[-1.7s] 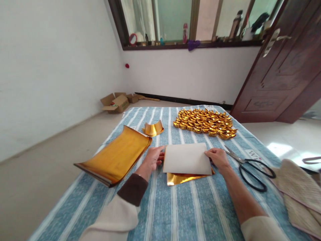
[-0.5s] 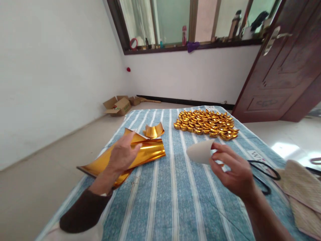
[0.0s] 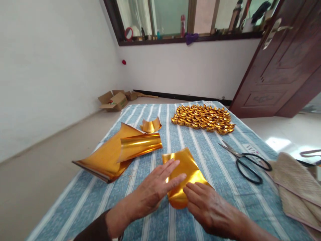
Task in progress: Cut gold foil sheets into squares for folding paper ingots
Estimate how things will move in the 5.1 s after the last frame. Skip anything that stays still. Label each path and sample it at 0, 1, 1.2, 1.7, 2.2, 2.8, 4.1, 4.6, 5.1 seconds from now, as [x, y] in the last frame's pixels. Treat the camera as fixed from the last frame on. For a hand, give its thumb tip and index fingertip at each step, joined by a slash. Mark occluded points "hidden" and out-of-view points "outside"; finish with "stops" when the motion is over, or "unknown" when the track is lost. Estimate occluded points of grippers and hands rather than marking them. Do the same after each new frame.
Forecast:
gold foil sheet with white back: [185, 175] [184, 172] [183, 170] stops
right hand: [188, 204]/[191, 214] [194, 175]/[195, 177] [192, 168]/[192, 168] [193, 168]/[192, 163] [192, 164]/[194, 157] [193, 162]/[195, 160] [191, 157]/[195, 166] [191, 158]/[195, 166] [190, 171]/[188, 171]

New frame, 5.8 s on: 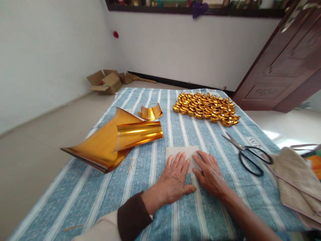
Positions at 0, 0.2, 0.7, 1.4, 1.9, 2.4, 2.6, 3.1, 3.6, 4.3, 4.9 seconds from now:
gold foil sheet with white back: [183, 159] [183, 158] [183, 158] [183, 160] [183, 159] [183, 159] [183, 156] [183, 151] stops
black-handled scissors: [241, 149] [241, 149] [241, 149] [241, 149] [241, 149] [241, 149] [241, 149] [238, 148] [227, 151] [219, 154] [219, 153]
left hand: [196, 188]/[189, 162] [196, 189]/[190, 162] [195, 190]/[191, 160] [172, 198]/[180, 176] [160, 189]/[165, 181] [184, 175]/[191, 160] [183, 171]/[189, 159] [186, 165]/[188, 151] [186, 163]/[186, 146] stops
right hand: [196, 168]/[192, 157] [204, 168]/[198, 160] [192, 156]/[185, 150] [192, 155]/[186, 151] [192, 155]/[186, 152] [195, 151]/[192, 152] [220, 148]/[221, 148] [237, 154]/[240, 157] [235, 158]/[234, 158] [227, 160]/[228, 161] [227, 159]/[229, 162]

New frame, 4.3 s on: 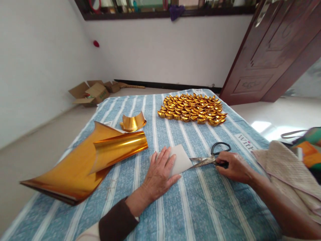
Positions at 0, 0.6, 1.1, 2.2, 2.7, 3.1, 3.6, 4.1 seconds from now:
black-handled scissors: [209, 160] [209, 160] [207, 160] [202, 163] [201, 165] [204, 168] stops
left hand: [176, 174]/[175, 157] [176, 174]/[175, 158] [177, 172]/[173, 155] [179, 168]/[178, 154] stops
right hand: [219, 165]/[220, 166] [218, 165]/[220, 167] [217, 165]/[216, 165] [208, 165]/[212, 170] [209, 165]/[213, 173] [211, 169]/[216, 175] [212, 167]/[216, 173] [210, 166]/[214, 171]

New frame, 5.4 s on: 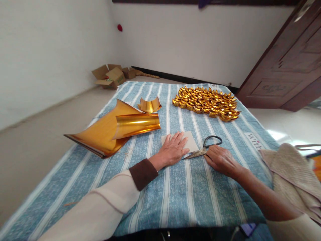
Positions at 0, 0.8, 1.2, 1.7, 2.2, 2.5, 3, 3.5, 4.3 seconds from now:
black-handled scissors: [200, 153] [202, 156] [196, 154] [193, 155] [190, 157] [191, 159] [188, 159] [186, 159] [189, 165]
right hand: [206, 154]/[209, 161] [209, 157]/[212, 164] [203, 155]/[205, 162] [199, 155]/[202, 163] [196, 157]/[199, 165] [197, 159]/[201, 168] [194, 159]/[197, 167] [192, 160]/[195, 167] [197, 165]/[201, 173]

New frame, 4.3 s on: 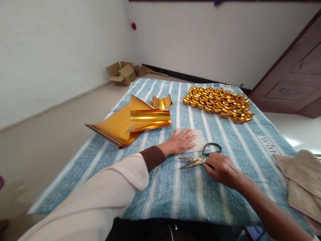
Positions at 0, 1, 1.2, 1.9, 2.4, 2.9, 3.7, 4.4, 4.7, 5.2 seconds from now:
gold foil sheet with white back: [190, 141] [188, 142] [186, 143] [189, 140] [191, 142] [189, 142] [159, 101] stops
gold foil sheet with white back: [149, 120] [149, 120] [149, 120] [149, 120] [149, 120] [149, 120] [149, 120] [149, 120] [147, 120] [162, 120]
black-handled scissors: [199, 161] [244, 149] stops
left hand: [195, 145]/[196, 137] [189, 152]/[188, 152] [188, 157]/[187, 151] [178, 141]/[185, 137] [174, 138]/[171, 137] [172, 139]/[175, 128] [152, 97]/[150, 96] [153, 102]/[152, 102] [153, 117]/[154, 116] unknown
right hand: [208, 162]/[211, 170] [202, 155]/[200, 147] [196, 155]/[195, 151] [202, 141]/[198, 136] [193, 130]/[192, 129] [192, 130]/[196, 125] [187, 126]/[188, 127] [187, 128]/[187, 127] [188, 128]/[187, 127] [187, 133]/[187, 133]

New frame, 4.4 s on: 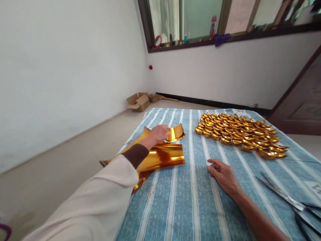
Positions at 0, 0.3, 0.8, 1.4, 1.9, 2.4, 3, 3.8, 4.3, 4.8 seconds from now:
gold foil sheet with white back: [160, 156] [162, 156] [179, 160] [218, 170] [232, 220] [226, 224] [214, 192] [213, 187] [211, 187] [210, 189]
left hand: [167, 133]/[167, 132] [168, 149]/[169, 148] unknown
right hand: [207, 166]/[206, 163] [208, 166]/[207, 163] [209, 176]/[207, 172] [231, 169]/[223, 164] [249, 216]/[239, 205] [253, 240]/[233, 228] [224, 189]/[225, 184] [224, 191]/[230, 176] [227, 188]/[220, 180] [225, 193]/[219, 187]

